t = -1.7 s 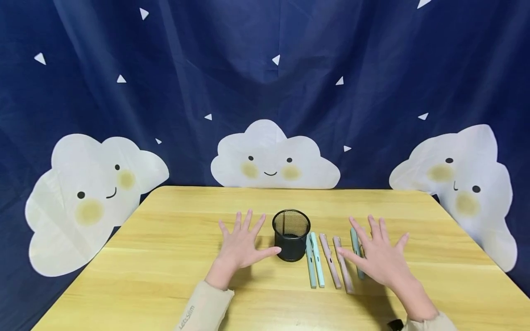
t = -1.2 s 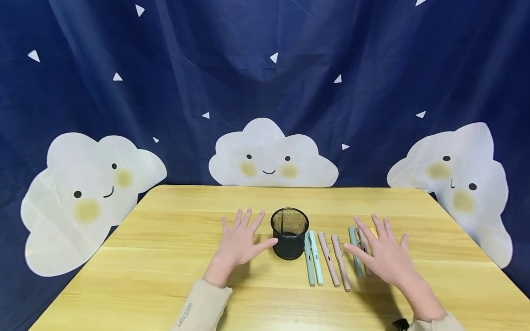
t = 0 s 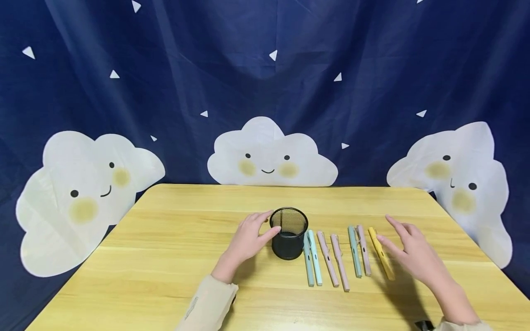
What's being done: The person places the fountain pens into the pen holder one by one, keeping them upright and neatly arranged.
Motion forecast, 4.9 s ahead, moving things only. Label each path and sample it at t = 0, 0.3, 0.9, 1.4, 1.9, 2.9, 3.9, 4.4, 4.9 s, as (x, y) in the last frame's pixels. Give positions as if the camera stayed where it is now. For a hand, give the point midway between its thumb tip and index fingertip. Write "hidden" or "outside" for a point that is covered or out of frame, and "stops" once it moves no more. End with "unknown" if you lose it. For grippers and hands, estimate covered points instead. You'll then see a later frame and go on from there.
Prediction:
right hand: (382, 226) (389, 226) (395, 229) (390, 232) (379, 235) (374, 238) (374, 240) (376, 237) (375, 228)

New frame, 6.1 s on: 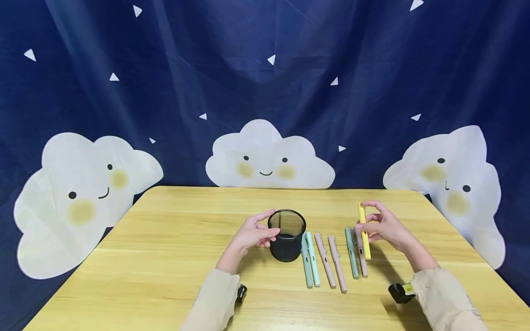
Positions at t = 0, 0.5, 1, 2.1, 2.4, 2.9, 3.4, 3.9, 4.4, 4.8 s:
yellow fountain pen: (364, 232) (356, 226) (339, 221) (317, 201) (310, 202) (300, 205) (293, 213) (290, 224) (289, 230) (288, 232)
right hand: (358, 216) (348, 212) (335, 201) (327, 185) (321, 187) (312, 188) (301, 195) (293, 200) stops

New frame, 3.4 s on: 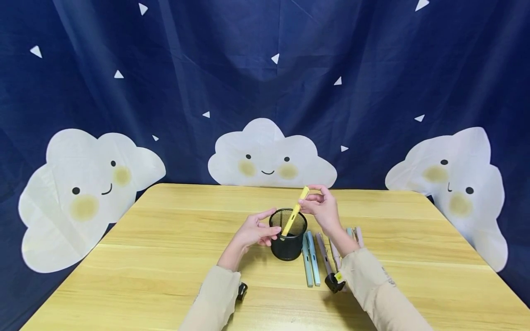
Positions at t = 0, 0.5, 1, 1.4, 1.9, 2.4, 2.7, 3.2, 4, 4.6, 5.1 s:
yellow fountain pen: (295, 212) (291, 223) (290, 229) stops
right hand: (303, 195) (295, 199) (294, 202) (293, 203) (298, 201) (310, 203) (317, 204) (328, 206) (342, 210) (350, 216) (358, 223)

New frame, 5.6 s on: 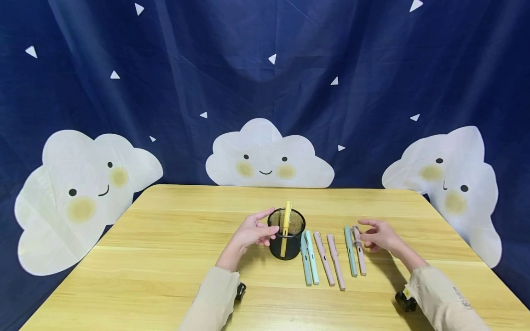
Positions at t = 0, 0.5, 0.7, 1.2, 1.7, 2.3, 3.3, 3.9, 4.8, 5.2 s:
pale mauve fountain pen: (360, 251) (360, 251) (360, 251) (360, 250) (362, 251) (364, 252) (362, 243) (352, 233) (335, 218) (326, 211)
right hand: (358, 230) (357, 234) (357, 236) (355, 236) (357, 238) (358, 239) (358, 228) (351, 218) (342, 204) (335, 197)

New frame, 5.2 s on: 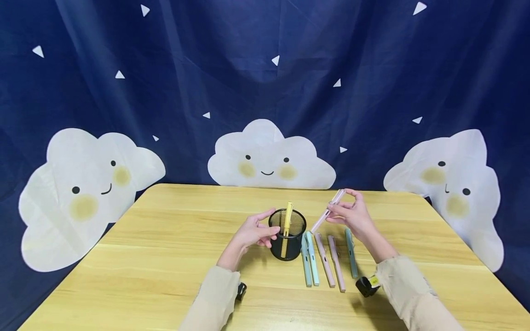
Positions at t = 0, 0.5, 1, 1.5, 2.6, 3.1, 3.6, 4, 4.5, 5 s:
pale mauve fountain pen: (327, 211) (316, 208) (303, 214) (298, 218) (294, 230) stops
right hand: (337, 198) (329, 195) (309, 199) (305, 202) (299, 208) (303, 205) (312, 206) (323, 210) (337, 217) (345, 221)

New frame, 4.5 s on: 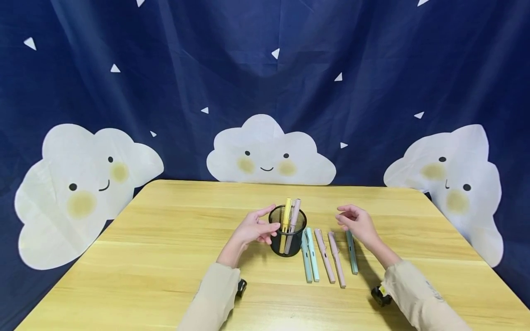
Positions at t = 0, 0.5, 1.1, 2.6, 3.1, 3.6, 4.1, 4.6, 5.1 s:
gray-green fountain pen: (351, 250) (351, 250) (351, 250) (355, 250) (355, 247) (354, 246) (354, 243) (351, 233) (345, 225)
right hand: (337, 214) (345, 218) (350, 226) (348, 235) (346, 233) (346, 230) (347, 226) (346, 217) (342, 209)

